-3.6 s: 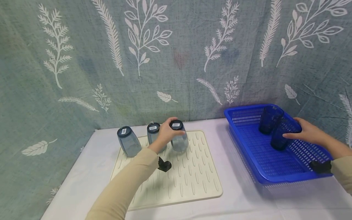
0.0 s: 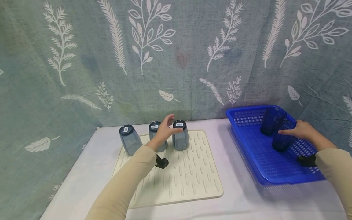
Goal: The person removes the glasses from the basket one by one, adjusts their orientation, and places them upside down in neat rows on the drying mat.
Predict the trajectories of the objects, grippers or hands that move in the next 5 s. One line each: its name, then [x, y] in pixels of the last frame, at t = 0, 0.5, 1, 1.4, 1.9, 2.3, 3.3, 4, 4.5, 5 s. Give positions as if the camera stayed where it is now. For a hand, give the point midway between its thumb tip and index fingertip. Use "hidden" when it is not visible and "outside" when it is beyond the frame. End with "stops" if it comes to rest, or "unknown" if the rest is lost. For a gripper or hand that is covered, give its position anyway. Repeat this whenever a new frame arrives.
translucent blue-gray glass: [285, 136] [286, 136] [287, 136] [286, 132] [285, 127] [277, 122] [252, 121] [235, 125] [223, 126] [215, 131]
left hand: [171, 121] [169, 114] [165, 112] [165, 113] [168, 116] [177, 121] [191, 129] [193, 132] [193, 132] [194, 137]
right hand: [280, 127] [282, 127] [282, 125] [282, 120] [280, 114] [270, 110] [245, 109] [229, 116] [218, 117] [211, 118]

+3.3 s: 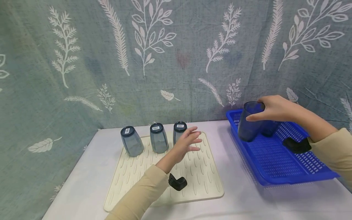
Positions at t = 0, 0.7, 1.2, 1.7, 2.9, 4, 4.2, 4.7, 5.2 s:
translucent blue-gray glass: [251, 122] [234, 125] [223, 127] [215, 132] [204, 131] [199, 131] [198, 131] [196, 131] [195, 129]
left hand: [191, 130] [194, 133] [194, 133] [194, 137] [187, 137] [178, 130] [178, 128] [174, 123] [173, 122]
right hand: [244, 110] [229, 117] [218, 118] [210, 119] [207, 119] [208, 126] stops

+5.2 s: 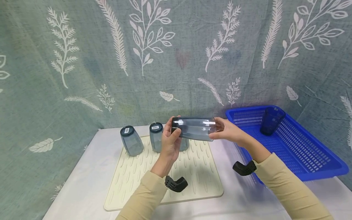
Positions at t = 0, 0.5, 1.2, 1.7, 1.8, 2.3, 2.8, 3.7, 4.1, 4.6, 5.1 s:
translucent blue-gray glass: [194, 128] [194, 133] [181, 137] [167, 141] [165, 141] [149, 144] [137, 149] [130, 164] [136, 164] [138, 166] [137, 167]
left hand: [171, 122] [177, 123] [169, 127] [159, 131] [157, 131] [143, 133] [130, 138] [125, 151] [130, 152] [133, 153] [132, 155]
right hand: [204, 126] [202, 131] [206, 134] [207, 140] [208, 140] [204, 147] [202, 149] unknown

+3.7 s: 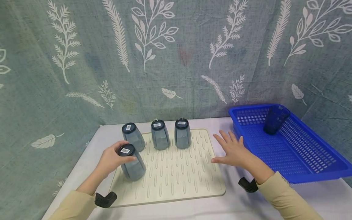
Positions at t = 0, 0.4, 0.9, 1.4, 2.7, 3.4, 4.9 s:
translucent blue-gray glass: [131, 162] [138, 163] [140, 164] [139, 165] [142, 165] stops
left hand: [126, 148] [132, 150] [135, 151] [134, 153] [135, 152] [131, 146] [149, 132]

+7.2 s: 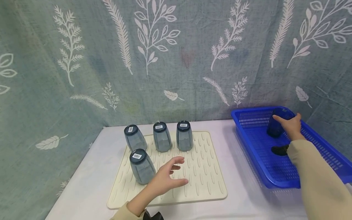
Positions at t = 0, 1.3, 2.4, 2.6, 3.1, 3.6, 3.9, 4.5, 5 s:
translucent blue-gray glass: [279, 123] [279, 122] [283, 117] [281, 116] [277, 114] [263, 117] [253, 122] [236, 133] [228, 137]
left hand: [180, 167] [171, 170] [171, 170] [171, 169] [172, 167] [174, 162] [176, 161] [184, 160] [191, 160]
right hand: [280, 113] [278, 114] [283, 106] [282, 104] [276, 102] [261, 106] [251, 110] [233, 120] [227, 125]

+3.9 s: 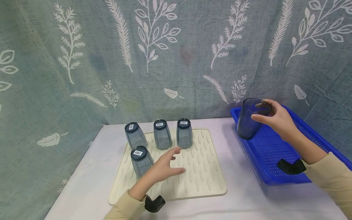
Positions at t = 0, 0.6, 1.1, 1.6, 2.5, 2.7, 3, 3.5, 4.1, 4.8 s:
translucent blue-gray glass: [252, 119] [236, 129] [228, 134] [221, 138] [209, 141] [207, 142] [206, 140] [205, 138] [202, 136] [200, 135]
left hand: [177, 158] [184, 157] [191, 157] [195, 156] [197, 152] [196, 151] [195, 149] [192, 146] [186, 141] [180, 137]
right hand: [251, 108] [233, 117] [227, 122] [220, 127] [207, 131] [205, 130] [206, 129] [209, 128] [210, 131] [209, 133]

